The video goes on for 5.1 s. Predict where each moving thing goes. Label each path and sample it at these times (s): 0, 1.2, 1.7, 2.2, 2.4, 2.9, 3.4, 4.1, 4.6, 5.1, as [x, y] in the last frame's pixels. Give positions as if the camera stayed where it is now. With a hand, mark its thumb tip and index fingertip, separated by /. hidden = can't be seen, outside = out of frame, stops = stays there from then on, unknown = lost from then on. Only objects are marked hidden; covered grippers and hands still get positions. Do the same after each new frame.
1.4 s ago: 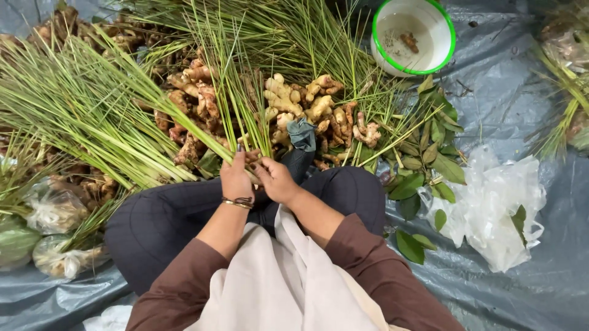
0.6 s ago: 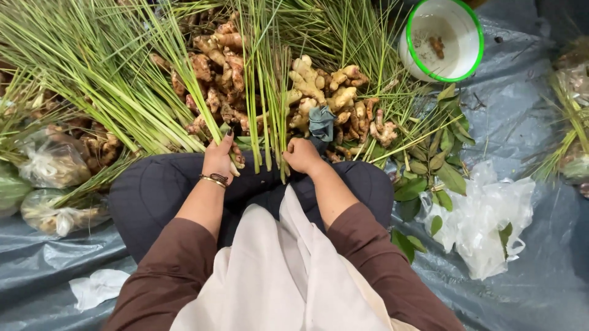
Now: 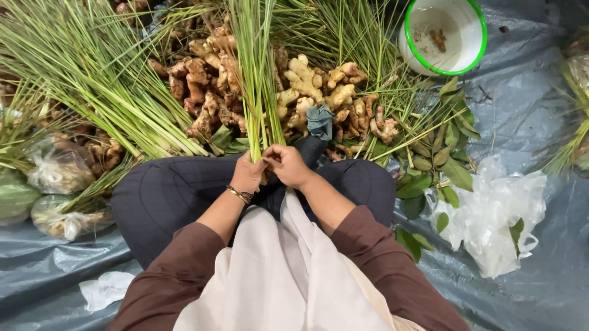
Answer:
bundle of lemongrass stalks: [251, 87] [356, 106] [311, 86] [234, 84] [221, 92] [243, 88] [242, 89] [241, 97] [164, 96] [167, 91]
lemongrass stalk with a brown tip: hidden hidden hidden [315, 87] [277, 88] [270, 86] hidden hidden hidden hidden
left hand: [269, 155]/[262, 163] [275, 152]/[281, 161] [292, 189]/[287, 185] [277, 166]/[271, 166] [255, 160]/[249, 167] [275, 170]/[266, 171] [278, 178]/[273, 179] [265, 176]/[258, 177] [237, 149]/[228, 160] [240, 147]/[232, 156]
right hand: [265, 160]/[262, 158] [314, 123]/[314, 151] [272, 147]/[280, 155] [281, 135]/[276, 138] [286, 138]/[288, 146] [267, 147]/[263, 153] [264, 159]/[253, 149] [308, 147]/[309, 125] [371, 157]/[375, 152] [372, 159]/[373, 160]

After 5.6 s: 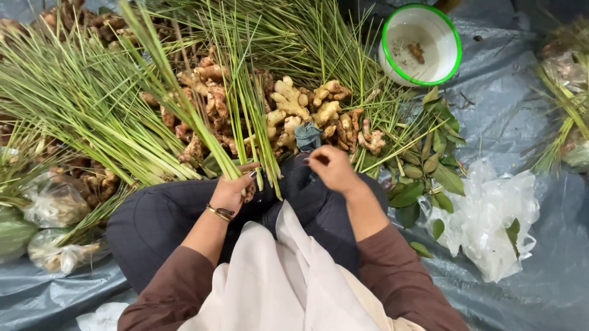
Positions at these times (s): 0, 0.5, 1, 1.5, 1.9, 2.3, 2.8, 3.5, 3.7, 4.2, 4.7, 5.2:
bundle of lemongrass stalks: [189, 112] [188, 118] [142, 153] [144, 155] [150, 154] [159, 161] [182, 157] [171, 205] [170, 207] [185, 212] [168, 206] [197, 214]
small rubber band: [306, 161] [256, 176] [246, 167] [247, 171] [246, 175] [245, 172] [269, 164] [248, 176] [244, 183] [269, 167] [239, 193] [265, 196]
left hand: [255, 172]/[256, 166] [255, 174]/[250, 177] [236, 157]/[246, 153] [241, 160]/[249, 157] [204, 152]/[218, 174] [213, 152]/[229, 172] [259, 202]/[252, 209] [233, 171]/[224, 164] [230, 170]/[221, 167] [250, 185]/[242, 173] [227, 166]/[221, 157] [277, 215]/[269, 191]
right hand: [311, 162]/[309, 160] [269, 166]/[270, 172] [252, 183]/[252, 163] [245, 182]/[250, 167] [245, 182]/[250, 166] [244, 182]/[250, 165] [268, 172]/[274, 158] [253, 188]/[259, 188] [249, 209]/[266, 220] [276, 163]/[272, 159] [240, 222]/[257, 223] [281, 164]/[288, 178]

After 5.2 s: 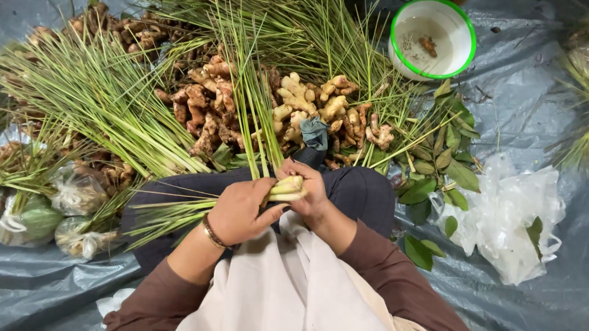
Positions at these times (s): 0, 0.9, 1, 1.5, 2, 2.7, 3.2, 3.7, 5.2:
bundle of lemongrass stalks: [207, 205] [177, 196] [178, 193] [181, 193] [187, 197] [179, 145] [238, 70] outside hidden
small rubber band: [271, 188] [266, 180] [264, 177] [256, 160] [256, 159] [263, 176] [200, 84] outside hidden
left hand: [282, 206]/[275, 183] [253, 184]/[250, 177] [250, 182]/[248, 178] [245, 161]/[234, 161] [247, 164]/[240, 156] [253, 173]/[263, 167] [271, 158]/[268, 141] outside [226, 119]/[216, 93]
right hand: [288, 158]/[295, 172] [277, 183]/[277, 162] [277, 179]/[278, 161] [268, 188]/[266, 181] [266, 194]/[263, 189] [269, 187]/[266, 170] [262, 177]/[268, 140] [271, 177]/[264, 158] [269, 190]/[262, 178]

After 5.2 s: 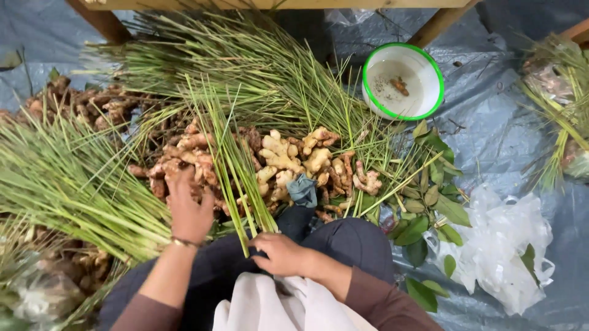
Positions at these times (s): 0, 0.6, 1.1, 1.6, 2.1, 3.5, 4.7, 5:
grey-blue cloth: [302, 190] [289, 197] [254, 245] [257, 280] [282, 260] [237, 279] [289, 226] [283, 232]
thin lemongrass stalk: [225, 184] [225, 184] [220, 185] [272, 186] [301, 219] [160, 249] [200, 207] [198, 216]
left hand: [205, 192]/[192, 168] [238, 241]/[232, 239] [233, 245]/[241, 243] [255, 273]/[262, 265] [257, 286]/[263, 301] [234, 262]/[236, 259] [227, 244]/[225, 242] [236, 249]/[219, 233]
right hand: [257, 259]/[249, 246] [286, 216]/[286, 199] [264, 241]/[260, 226] [243, 269]/[249, 282] [264, 240]/[269, 249] [248, 281]/[233, 256] [280, 231]/[285, 214] [279, 230]/[282, 219]

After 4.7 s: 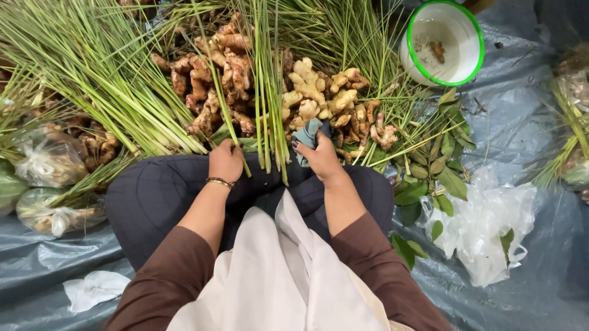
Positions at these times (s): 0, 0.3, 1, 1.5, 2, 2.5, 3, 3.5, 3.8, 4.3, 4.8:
grey-blue cloth: [306, 138] [302, 140] [296, 137] [268, 168] [274, 155] [284, 148] [250, 148] [257, 168] [299, 138] [372, 109] [259, 132]
lemongrass stalk: [257, 97] [257, 97] [243, 85] [268, 94] [255, 100] [239, 93] [262, 93] [308, 103] [325, 139] [302, 156] [302, 105]
left hand: [239, 148]/[237, 147] [249, 151]/[237, 129] [244, 155]/[248, 164] [262, 171]/[271, 165] [256, 164]/[260, 180] [250, 160]/[258, 175] [260, 174]/[269, 186] [275, 184]/[272, 197] [272, 206]/[264, 217] [233, 218]/[229, 233] [270, 181]/[270, 193]
right hand: [296, 142]/[302, 131] [296, 139]/[300, 132] [301, 134]/[305, 131] [252, 176]/[250, 169] [271, 153]/[261, 148] [281, 147]/[289, 133] [273, 165]/[273, 164] [275, 157]/[272, 165] [325, 122]/[318, 126] [401, 115]/[389, 108] [284, 141]/[277, 138]

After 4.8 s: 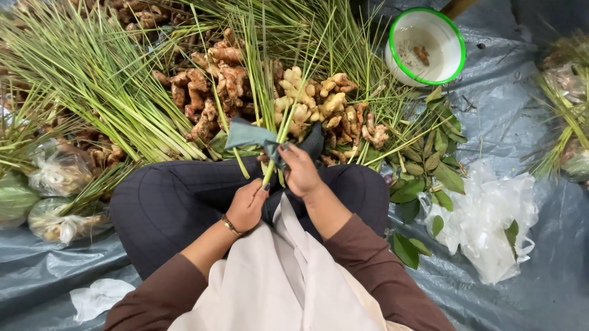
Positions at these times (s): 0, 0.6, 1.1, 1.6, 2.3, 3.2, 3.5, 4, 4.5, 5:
grey-blue cloth: [253, 138] [245, 191] [254, 175] [251, 181] [281, 174] [267, 171] [274, 166] [280, 163] [254, 168] [255, 187]
lemongrass stalk: [293, 110] [207, 119] [177, 144] [179, 149] [209, 120] [216, 107] [224, 113] stops
lemongrass stalk: [257, 109] [257, 109] [257, 109] [257, 109] [257, 109] [257, 109] [257, 109] [195, 96] [263, 91] [298, 97]
left hand: [266, 185]/[266, 196] [236, 148]/[243, 158] [161, 134]/[177, 139] [178, 145]/[192, 149] [227, 148]/[226, 142] [237, 153]/[228, 135] [234, 147]/[224, 125] [243, 151]/[250, 149] [259, 175]/[270, 184] [270, 186]/[270, 210]
right hand: [278, 145]/[271, 143] [247, 188]/[247, 192] [247, 180]/[247, 165] [249, 183]/[247, 174] [282, 156]/[288, 161] [259, 171]/[271, 170] [264, 165]/[272, 166] [282, 162]/[280, 146] [275, 170]/[273, 142] [264, 174]/[260, 180]

